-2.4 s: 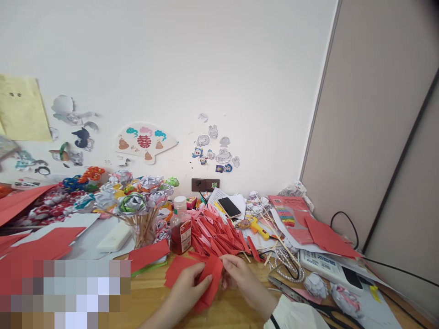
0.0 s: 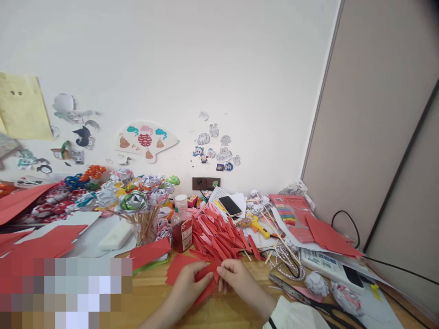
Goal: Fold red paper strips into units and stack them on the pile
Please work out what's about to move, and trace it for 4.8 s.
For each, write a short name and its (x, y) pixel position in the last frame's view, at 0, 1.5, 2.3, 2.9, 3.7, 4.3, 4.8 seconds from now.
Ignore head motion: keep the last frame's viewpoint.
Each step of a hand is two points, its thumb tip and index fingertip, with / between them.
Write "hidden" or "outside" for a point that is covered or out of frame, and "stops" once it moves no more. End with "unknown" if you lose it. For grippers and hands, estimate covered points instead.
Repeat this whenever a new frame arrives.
red paper strip: (208, 281) (212, 301) stops
left hand: (214, 272)/(211, 282) (211, 264)/(218, 281) (219, 284)/(211, 297) (218, 299)/(212, 300) (217, 283)/(216, 291) (214, 272)/(215, 290) (216, 282)/(212, 283)
right hand: (217, 267)/(220, 282) (218, 276)/(219, 287) (217, 282)/(219, 294) (217, 284)/(218, 295) (219, 278)/(219, 290) (217, 281)/(220, 289) (218, 276)/(219, 286)

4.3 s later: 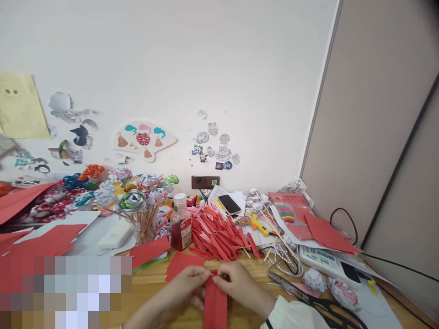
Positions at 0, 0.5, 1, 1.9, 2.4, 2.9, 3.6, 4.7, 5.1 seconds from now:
left hand: (213, 270)/(214, 287) (215, 279)/(211, 281) (215, 272)/(211, 281) (216, 284)/(208, 285) (215, 296)/(203, 294) (214, 294)/(201, 297) (220, 297)/(206, 302) (216, 286)/(211, 292) (215, 284)/(210, 295)
right hand: (216, 279)/(219, 286) (218, 274)/(218, 283) (219, 276)/(219, 286) (218, 282)/(220, 292) (219, 281)/(219, 292) (218, 283)/(218, 292) (214, 290)/(217, 292) (217, 284)/(220, 294) (217, 286)/(220, 295)

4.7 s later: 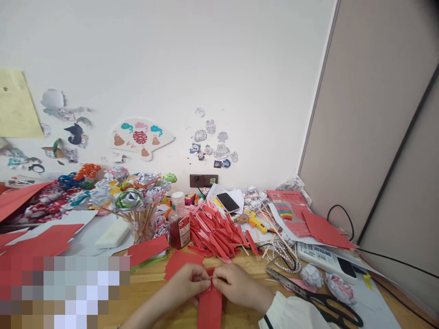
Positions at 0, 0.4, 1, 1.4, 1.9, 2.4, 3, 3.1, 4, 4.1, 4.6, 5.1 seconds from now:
red paper strip: (210, 302) (210, 303) (211, 304) (214, 306) (214, 303) (216, 299) (214, 264) (214, 262) (213, 263) (213, 263) (214, 270) (214, 277)
left hand: (214, 283)/(209, 289) (213, 281)/(208, 292) (212, 289)/(209, 295) (218, 292)/(208, 295) (218, 291)/(205, 293) (216, 272)/(210, 281) (209, 259)/(200, 268) (208, 257)/(201, 267) (204, 255)/(204, 252) (204, 252)/(204, 254) (212, 262)/(208, 266) (214, 266)/(207, 273)
right hand: (215, 282)/(218, 291) (215, 283)/(218, 292) (215, 283)/(219, 292) (211, 286)/(217, 294) (211, 280)/(220, 290) (213, 278)/(220, 289) (223, 251)/(222, 253) (223, 252)/(221, 253) (225, 252)/(222, 250) (225, 253)/(222, 252) (221, 262)/(216, 265) (215, 269)/(215, 274)

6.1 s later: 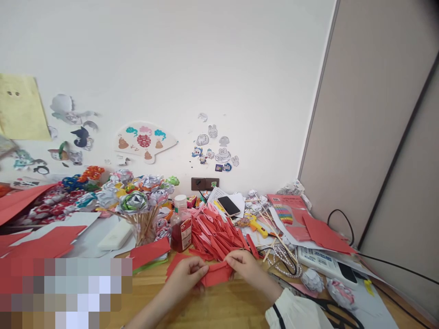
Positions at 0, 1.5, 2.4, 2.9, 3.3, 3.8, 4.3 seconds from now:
red paper strip: (216, 273) (215, 272) (216, 277) (216, 280) (214, 277) (215, 278) (214, 284)
left hand: (214, 265)/(205, 276) (211, 265)/(208, 264) (213, 269)/(208, 268) (212, 269)/(209, 269) (209, 266)/(209, 266) (208, 267)/(210, 267) (211, 273)/(210, 280)
right hand: (226, 258)/(224, 269) (224, 264)/(222, 261) (224, 264)/(221, 272) (222, 274)/(221, 277) (224, 267)/(222, 279) (223, 272)/(222, 276) (218, 275)/(218, 282)

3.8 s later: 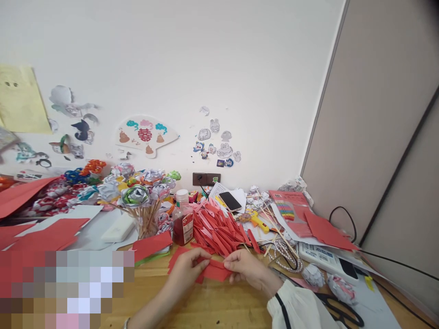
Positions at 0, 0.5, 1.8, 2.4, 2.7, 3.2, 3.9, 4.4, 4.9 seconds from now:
red paper strip: (216, 271) (215, 277) (214, 277) (210, 287) (214, 285) (214, 259) (214, 262) (214, 265) (216, 267)
left hand: (209, 260)/(211, 261) (212, 266)/(212, 273) (209, 267)/(199, 277) (214, 269)/(209, 280) (216, 265)/(211, 270) (211, 256)/(205, 257) (210, 249)/(207, 258) (214, 258)/(211, 259) (218, 262)/(214, 266)
right hand: (224, 265)/(223, 269) (219, 268)/(219, 275) (222, 266)/(224, 272) (218, 267)/(217, 268) (216, 266)/(210, 255) (220, 261)/(220, 263) (225, 254)/(220, 254) (222, 260)/(216, 258) (218, 262)/(218, 273)

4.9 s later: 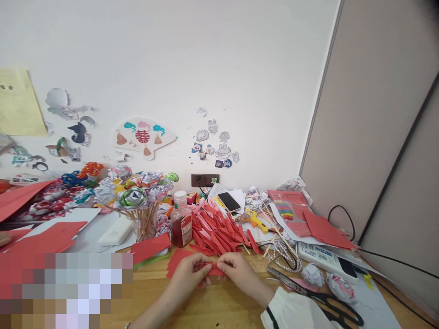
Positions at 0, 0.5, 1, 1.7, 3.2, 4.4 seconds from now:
red paper strip: (215, 269) (214, 270) (214, 266) (215, 266) (208, 270) (207, 258)
left hand: (217, 263)/(214, 267) (215, 261)/(209, 271) (211, 256)/(204, 266) (211, 259)/(206, 266) (216, 267)/(211, 260) (200, 245)/(199, 259)
right hand: (217, 264)/(218, 275) (217, 265)/(218, 272) (224, 259)/(225, 269) (224, 257)/(224, 268) (212, 271)/(212, 282) (220, 262)/(223, 276)

